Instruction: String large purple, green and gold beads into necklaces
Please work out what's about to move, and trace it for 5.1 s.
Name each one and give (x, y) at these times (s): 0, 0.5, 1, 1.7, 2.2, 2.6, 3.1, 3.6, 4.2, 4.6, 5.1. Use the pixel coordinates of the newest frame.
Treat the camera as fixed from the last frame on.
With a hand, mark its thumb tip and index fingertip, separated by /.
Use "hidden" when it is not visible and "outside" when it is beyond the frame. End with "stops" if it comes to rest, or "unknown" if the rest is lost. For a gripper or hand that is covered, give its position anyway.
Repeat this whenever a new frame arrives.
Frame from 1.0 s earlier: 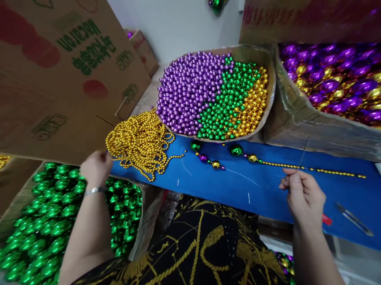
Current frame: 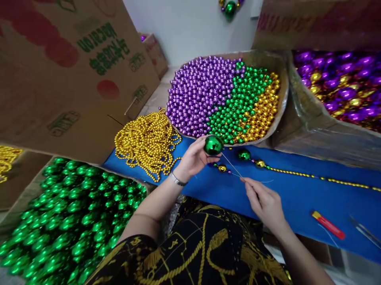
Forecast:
long beading needle: (232, 165) (240, 168) (245, 176) (246, 176) (247, 176) (249, 177) (256, 160) (260, 151) (259, 151) (265, 170) (274, 168)
large green oval bead: (213, 145) (220, 150) (234, 165) (235, 165) (235, 166) (239, 168) (255, 170) (258, 165) (258, 165) (253, 167) (255, 180)
small gold bead: hidden hidden hidden hidden hidden hidden hidden hidden (247, 141) (250, 155) (259, 169)
left hand: (206, 141)/(214, 138) (216, 142)/(225, 142) (236, 174)/(239, 154) (238, 171)/(243, 153) (241, 170)/(245, 153) (244, 175)/(250, 156) (253, 115)/(255, 118) (259, 121)/(261, 120) (262, 138)/(261, 135) (266, 157)/(267, 147) (298, 164)/(293, 165)
right hand: (247, 187)/(240, 180) (256, 187)/(248, 180) (254, 185)/(247, 181) (255, 186)/(249, 182) (255, 185)/(249, 182) (254, 185)/(248, 182) (268, 184)/(263, 184) (274, 182)/(267, 178) (274, 182)/(267, 179) (269, 183)/(265, 179) (277, 180)/(273, 171)

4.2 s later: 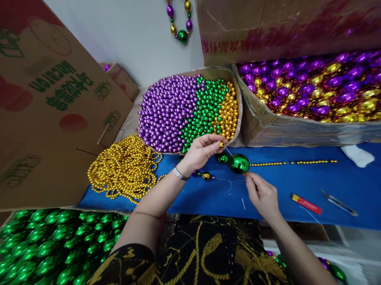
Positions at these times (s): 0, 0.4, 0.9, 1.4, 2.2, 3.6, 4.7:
long beading needle: (230, 153) (239, 169) (245, 165) (267, 148) (309, 133) (235, 165) (227, 154)
large green oval bead: (239, 164) (236, 167) (241, 178) stops
small gold bead: (222, 145) (228, 157) (239, 168) (251, 180) stops
purple oval bead: hidden hidden hidden hidden (239, 134) (224, 153) (237, 166)
left hand: (222, 143)/(223, 140) (231, 159)/(231, 149) (253, 160)/(252, 161) (283, 104)/(285, 102) (239, 132)/(243, 126) (227, 157)/(223, 148) (213, 136)/(216, 134)
right hand: (247, 179)/(241, 177) (245, 180)/(241, 177) (249, 176)/(244, 168) (266, 167)/(258, 164) (297, 163)/(289, 167) (243, 177)/(239, 173) (244, 176)/(239, 174)

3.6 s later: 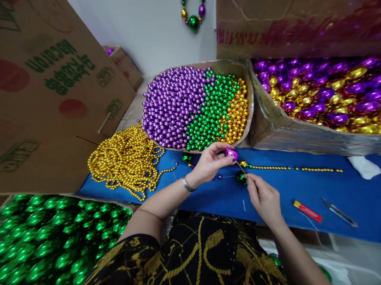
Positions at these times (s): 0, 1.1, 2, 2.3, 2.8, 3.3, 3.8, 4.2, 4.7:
long beading needle: (241, 168) (234, 155) (255, 154) (259, 154) (258, 152) (248, 149) (242, 153) (242, 161) (236, 163)
purple oval bead: (232, 154) (243, 169) (263, 172) (268, 173) (266, 171) (258, 169) (251, 168) (247, 168) (241, 169)
small green bead: hidden (222, 139) (259, 163) (263, 163) (262, 161) (253, 158) (245, 158) (241, 160) (236, 162)
gold oval bead: hidden hidden hidden hidden hidden (238, 132) (239, 144) (235, 149) (231, 154)
left hand: (235, 160)/(231, 150) (223, 136)/(225, 134) (293, 104)/(297, 105) (274, 104)/(285, 102) (282, 103)/(291, 98) (236, 127)/(241, 125) (238, 141)/(240, 137) (236, 150)/(236, 141) (233, 157)/(233, 147)
right hand: (248, 181)/(244, 176) (249, 179)/(244, 177) (267, 181)/(261, 180) (273, 182)/(266, 180) (271, 182)/(264, 180) (264, 180)/(259, 177) (256, 179)/(252, 175) (254, 179)/(250, 174) (246, 179)/(244, 176)

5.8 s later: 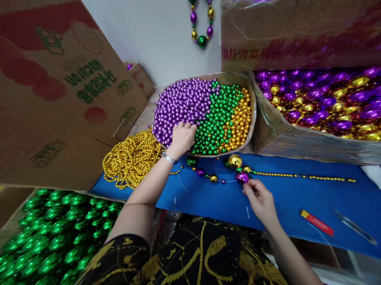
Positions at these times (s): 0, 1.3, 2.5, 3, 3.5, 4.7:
long beading needle: (238, 169) (233, 170) (261, 171) (294, 165) (336, 157) (317, 162)
partly strung bead necklace: (230, 165) (230, 165) (230, 163) (232, 160) (220, 178) (231, 161)
large green oval bead: (247, 182) (247, 182) (247, 182) (229, 179) (214, 200) (191, 181)
purple oval bead: (242, 177) (240, 180) hidden hidden hidden (198, 191)
small green bead: (239, 169) (234, 171) hidden hidden hidden (203, 191)
gold oval bead: (235, 162) (228, 163) hidden hidden hidden (212, 187)
small purple bead: hidden (219, 149) hidden hidden hidden (221, 183)
left hand: (196, 133)/(198, 133) (218, 147)/(222, 146) (256, 207)/(260, 198) (225, 188)/(227, 186) (204, 215)/(211, 205) (138, 199)/(133, 200)
right hand: (244, 185)/(243, 186) (246, 189)/(243, 189) (259, 192)/(252, 188) outside/(369, 196) (313, 170)/(308, 171) (307, 171)/(301, 168)

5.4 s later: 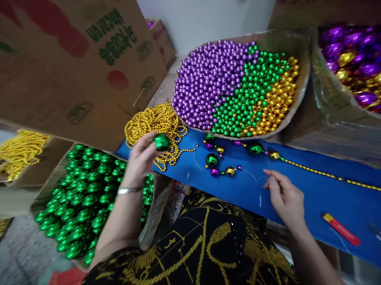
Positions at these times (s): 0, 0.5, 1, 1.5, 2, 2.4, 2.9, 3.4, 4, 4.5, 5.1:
long beading needle: (287, 164) (247, 164) (245, 164) (250, 172) (254, 180) (254, 175) (256, 168) (248, 173) (249, 175) (252, 175) (271, 157)
large green oval bead: (161, 142) (227, 143) (226, 145) (240, 159) (242, 168) (236, 157) (215, 145) (223, 155) (236, 161) (241, 163) (279, 172)
left hand: (154, 146)/(154, 135) (221, 140)/(227, 136) (221, 139)/(227, 138) (241, 163)/(245, 149) (243, 171)/(246, 157) (237, 163)/(233, 146) (216, 150)/(215, 133) (223, 158)/(227, 144) (241, 177)/(235, 146) (246, 180)/(240, 147) (270, 114)/(268, 117)
right hand: (269, 179)/(263, 172) (261, 189)/(255, 180) (260, 186)/(254, 178) (258, 184)/(252, 178) (262, 191)/(256, 185) (267, 192)/(262, 186) (273, 190)/(269, 183) (266, 193)/(262, 185) (259, 186)/(254, 181) (259, 184)/(252, 178) (286, 188)/(281, 183)

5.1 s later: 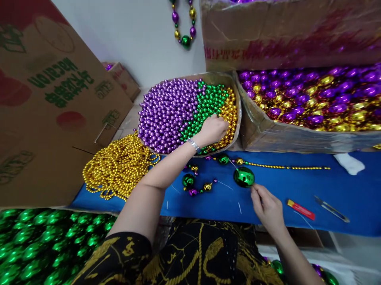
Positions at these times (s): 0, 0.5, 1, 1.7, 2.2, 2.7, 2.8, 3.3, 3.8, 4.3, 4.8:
long beading needle: (235, 165) (234, 167) (233, 167) hidden hidden (232, 166) (232, 166) (231, 156) (228, 158) (242, 175) (255, 168)
large green oval bead: (243, 177) (243, 176) (243, 177) hidden hidden (242, 176) (241, 176) (240, 168) (238, 169) (241, 174) (249, 182)
small gold bead: hidden hidden hidden hidden hidden hidden hidden (225, 142) (222, 150) (236, 164) (246, 171)
left hand: (225, 130)/(225, 132) (216, 142)/(219, 139) (217, 140)/(218, 141) (318, 227)/(312, 226) (321, 206)/(307, 201) (226, 125)/(226, 119) (226, 124)/(227, 118) (225, 140)/(227, 139) (225, 151)/(224, 145) (241, 169)/(236, 162) (266, 163)/(262, 165)

